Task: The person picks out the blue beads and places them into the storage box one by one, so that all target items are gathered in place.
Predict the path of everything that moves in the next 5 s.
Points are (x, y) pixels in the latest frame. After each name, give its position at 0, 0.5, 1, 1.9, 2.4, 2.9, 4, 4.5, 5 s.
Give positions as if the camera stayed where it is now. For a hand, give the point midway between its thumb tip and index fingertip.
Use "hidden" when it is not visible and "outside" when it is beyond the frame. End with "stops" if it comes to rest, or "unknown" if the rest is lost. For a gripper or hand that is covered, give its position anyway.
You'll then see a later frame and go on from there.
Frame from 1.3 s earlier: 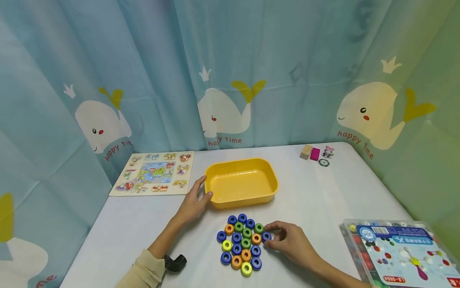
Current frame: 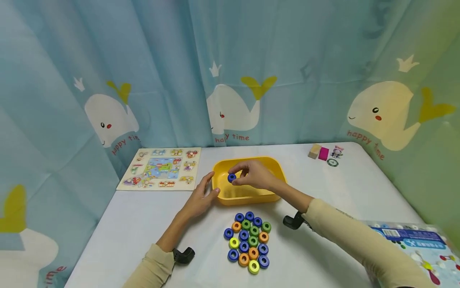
blue ring bead: (232, 178) (224, 188) stops
blue ring bead: (264, 262) (264, 262) (264, 262) (264, 262) (264, 262) (263, 261) (244, 179) (228, 173) (223, 181)
right hand: (240, 179) (232, 188) (233, 186) (275, 259) (272, 264) (269, 263) (252, 182) (236, 174) (231, 180)

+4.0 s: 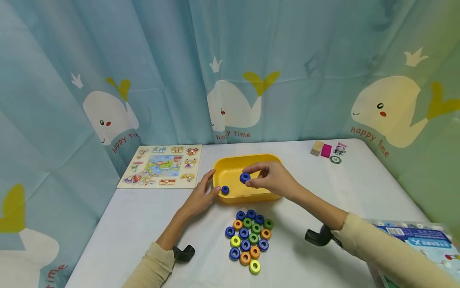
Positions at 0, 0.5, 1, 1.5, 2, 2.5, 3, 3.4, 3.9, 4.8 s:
blue ring bead: (245, 178) (229, 171) (224, 179) stops
blue ring bead: (263, 245) (263, 245) (263, 245) (263, 245) (263, 245) (263, 245) (265, 247) (265, 249) (254, 203) (234, 187)
right hand: (254, 180) (237, 172) (233, 179) (235, 176) (261, 208) (273, 244) (273, 248) (272, 249) (261, 204) (242, 188)

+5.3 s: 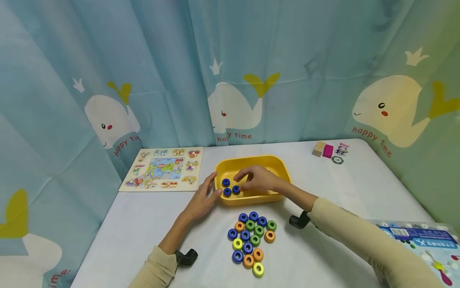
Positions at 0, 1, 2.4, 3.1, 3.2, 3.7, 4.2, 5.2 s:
blue ring bead: (262, 221) (262, 221) (248, 181) (235, 180) stops
right hand: (247, 186) (272, 221) (257, 183) (243, 180) (243, 181) (243, 181) (253, 183) (263, 217)

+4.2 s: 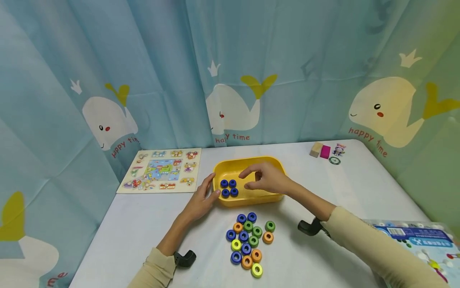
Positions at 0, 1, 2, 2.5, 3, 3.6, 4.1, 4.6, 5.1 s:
blue ring bead: (252, 217) (252, 217) (256, 208) (243, 180) (240, 185) stops
right hand: (251, 183) (262, 217) (265, 209) (252, 181) (249, 185) (251, 182) (260, 212) (257, 215) (251, 216)

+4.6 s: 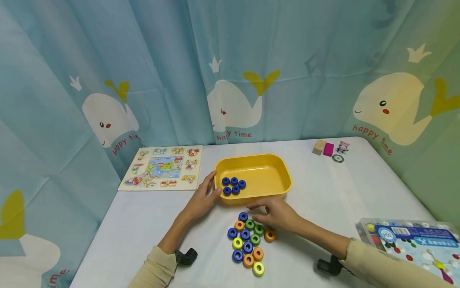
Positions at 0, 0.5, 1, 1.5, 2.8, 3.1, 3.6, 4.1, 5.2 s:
blue ring bead: (243, 217) (243, 216) (244, 216) (253, 201) (240, 177) stops
right hand: (258, 213) (253, 215) (252, 216) (261, 202) (250, 177) (251, 176) (257, 199) (258, 243) (252, 247)

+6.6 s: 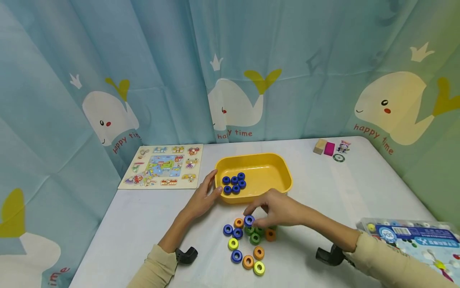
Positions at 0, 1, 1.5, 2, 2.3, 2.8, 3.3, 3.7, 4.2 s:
blue ring bead: (249, 221) (247, 189) stops
blue ring bead: (237, 234) (237, 234) (237, 234) (237, 234) (237, 234) (238, 233) (239, 233) (245, 196) (252, 175)
right hand: (257, 221) (256, 190) (257, 189) (251, 205) (248, 230) (246, 234) (246, 234) (254, 197) (260, 176)

